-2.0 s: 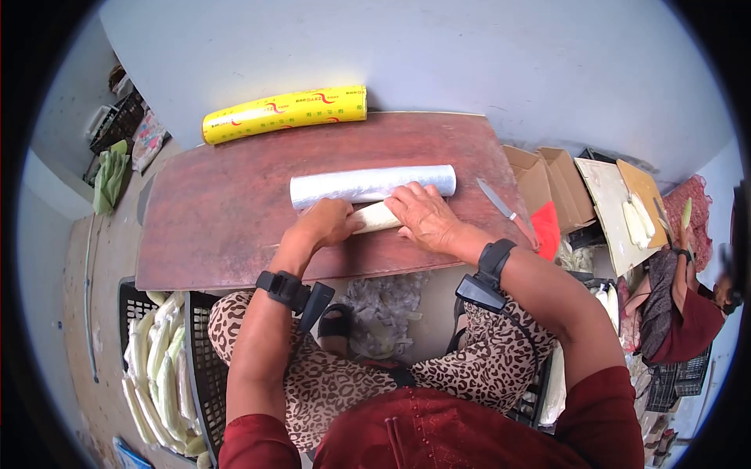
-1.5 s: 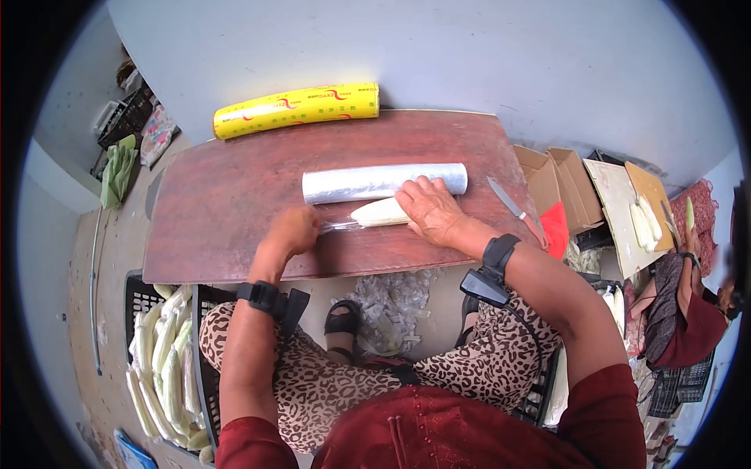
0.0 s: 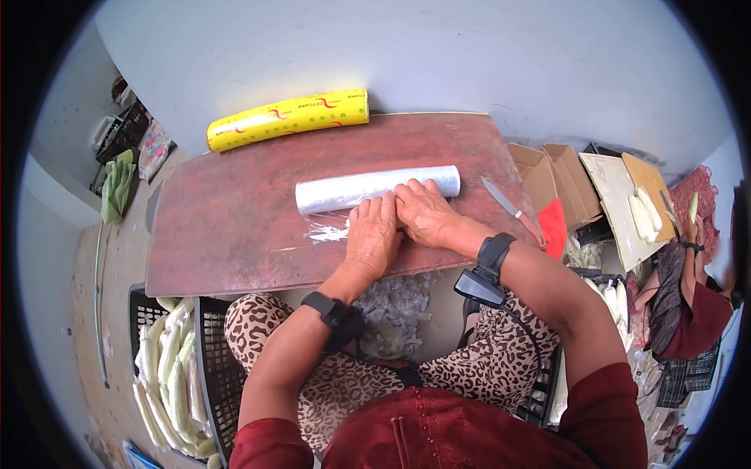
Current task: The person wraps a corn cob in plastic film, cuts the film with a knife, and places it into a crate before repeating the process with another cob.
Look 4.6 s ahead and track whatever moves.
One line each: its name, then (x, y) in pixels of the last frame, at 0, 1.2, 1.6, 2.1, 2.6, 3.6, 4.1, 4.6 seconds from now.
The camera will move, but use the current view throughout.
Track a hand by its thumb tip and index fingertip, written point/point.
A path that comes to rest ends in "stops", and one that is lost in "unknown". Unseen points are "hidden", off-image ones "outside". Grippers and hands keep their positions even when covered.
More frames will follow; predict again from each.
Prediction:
husked corn cob: (385, 218) (394, 205) (394, 205) (393, 206) (393, 206) (391, 210) (393, 210) (390, 219)
left hand: (395, 235)/(391, 194) (401, 225)/(394, 193) (399, 223)/(394, 193) (397, 224)/(392, 194) (397, 224)/(392, 195) (393, 226)/(394, 200) (381, 230)/(373, 203) (336, 227)/(333, 221)
right hand: (408, 218)/(400, 206) (426, 160)/(417, 158) (439, 195)/(443, 191) (460, 206)/(461, 204) (449, 208)/(453, 207) (419, 228)/(412, 202) (421, 225)/(421, 204) (424, 233)/(423, 212)

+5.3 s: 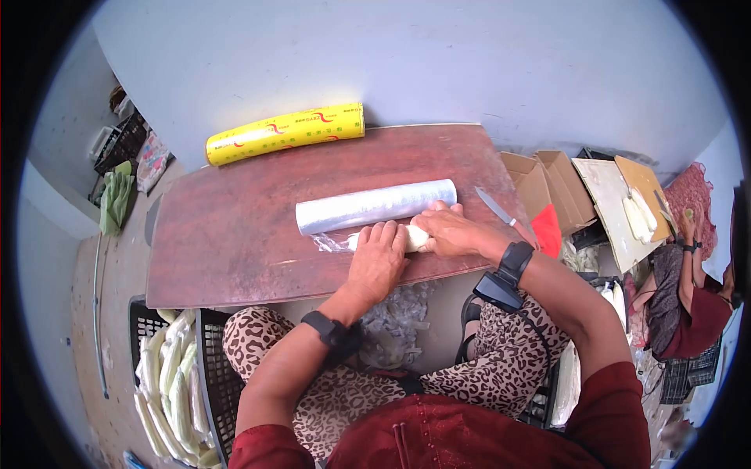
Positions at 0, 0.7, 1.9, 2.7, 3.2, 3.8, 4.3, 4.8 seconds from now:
left hand: (403, 263)/(403, 228) (407, 255)/(405, 225) (402, 249)/(393, 220) (326, 253)/(327, 251) (292, 255)/(293, 250) (302, 259)/(301, 257) (310, 255)/(309, 254) (312, 254)/(309, 242)
right hand: (424, 249)/(422, 234) (412, 205)/(414, 206) (415, 249)/(405, 223) (409, 245)/(401, 219) stops

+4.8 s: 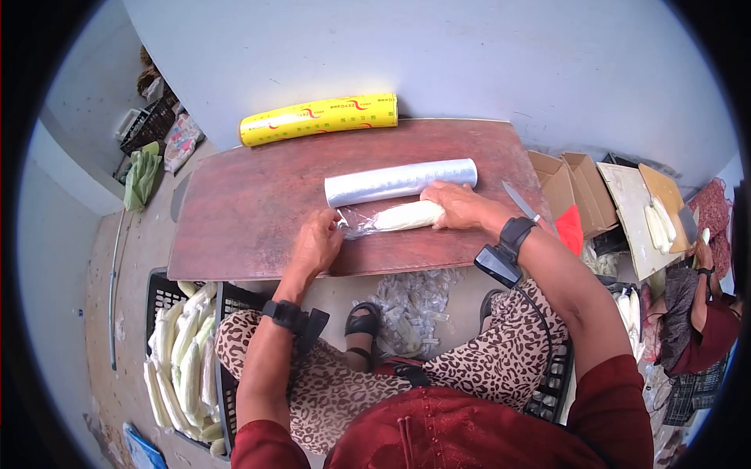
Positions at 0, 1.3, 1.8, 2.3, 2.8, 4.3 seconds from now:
left hand: (340, 233)/(338, 221) (352, 231)/(347, 230) (355, 235)/(350, 232) (349, 220)/(348, 225) (345, 226)/(346, 225) (344, 219)/(343, 226)

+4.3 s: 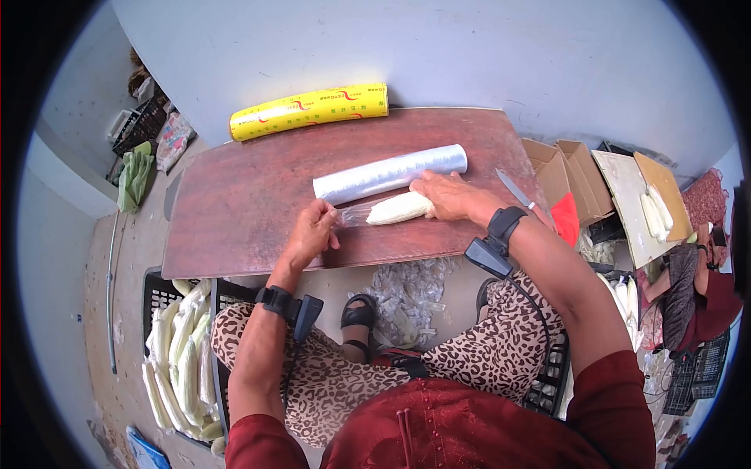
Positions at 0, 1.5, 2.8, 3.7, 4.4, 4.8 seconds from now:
left hand: (335, 210)/(335, 218) (333, 207)/(333, 216) (324, 222)/(324, 225) (334, 233)/(329, 234) stops

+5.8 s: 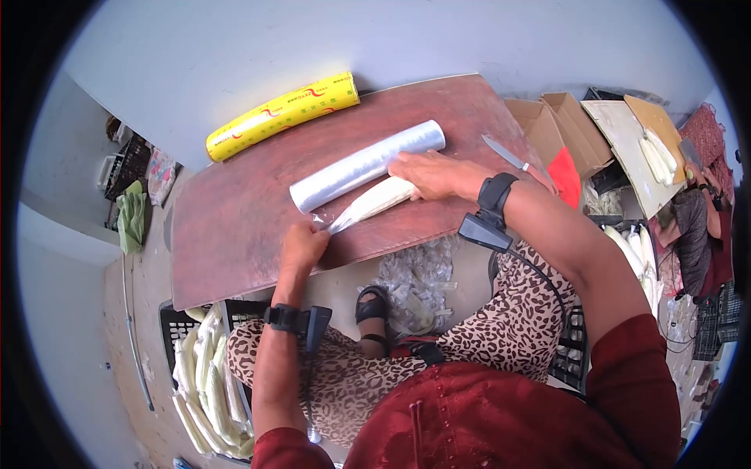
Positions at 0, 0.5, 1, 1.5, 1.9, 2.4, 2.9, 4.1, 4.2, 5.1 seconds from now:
knife with pink handle: (523, 165) (523, 165) (523, 165) (523, 165) (523, 165) (523, 165) (523, 165) (513, 167) (513, 166) (401, 170)
left hand: (322, 234)/(319, 240) (325, 234)/(320, 241) (326, 241)/(324, 250) (329, 245)/(326, 254) (326, 243)/(321, 247) (311, 253)/(300, 256) (381, 208)/(371, 181) (382, 215)/(373, 188) (383, 217)/(374, 189) (385, 220)/(372, 191)
right hand: (416, 195)/(402, 176) (418, 198)/(399, 178) (410, 187)/(395, 175) (416, 187)/(396, 175) (417, 185)/(398, 181) (417, 188)/(401, 182) (411, 185)/(399, 180) (521, 176)/(532, 164) (520, 176)/(530, 165) (425, 167)/(415, 162)

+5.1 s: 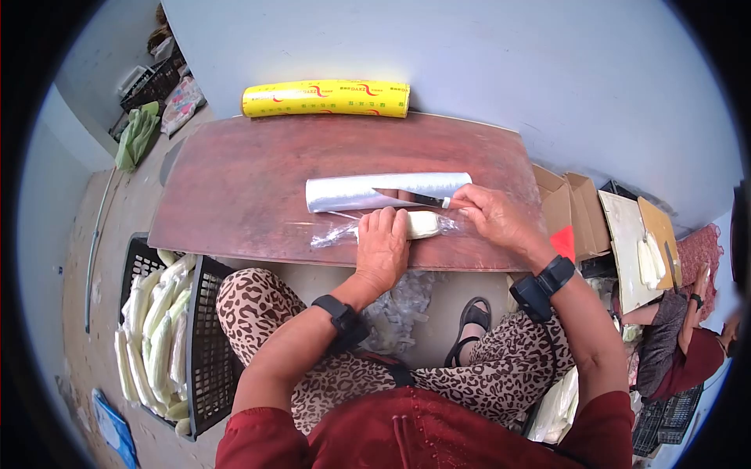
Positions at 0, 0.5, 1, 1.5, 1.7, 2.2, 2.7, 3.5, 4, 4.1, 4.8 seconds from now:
husked corn cob: (401, 226) (404, 231) (407, 232) (410, 233) (409, 234) (413, 234) stops
knife with pink handle: (441, 203) (414, 207) (403, 202) (392, 209) (389, 209) (389, 212) (433, 207) (549, 233) (474, 210) (458, 208) (421, 211)
left hand: (405, 243)/(405, 211) (409, 254)/(407, 218) (411, 254)/(410, 219) (403, 253)/(414, 218) (399, 255)/(412, 219) (397, 260)/(414, 221) (396, 259)/(410, 222) (419, 249)/(418, 210) (421, 256)/(423, 224) stops
right hand: (465, 209)/(458, 201) (434, 209)/(430, 203) (416, 205)/(412, 203) (406, 210)/(401, 206) (405, 210)/(401, 206) (403, 212)/(402, 209) (444, 208)/(447, 207) (557, 240)/(558, 239) (488, 215)/(485, 210) (468, 212)/(469, 207) (432, 212)/(439, 211)

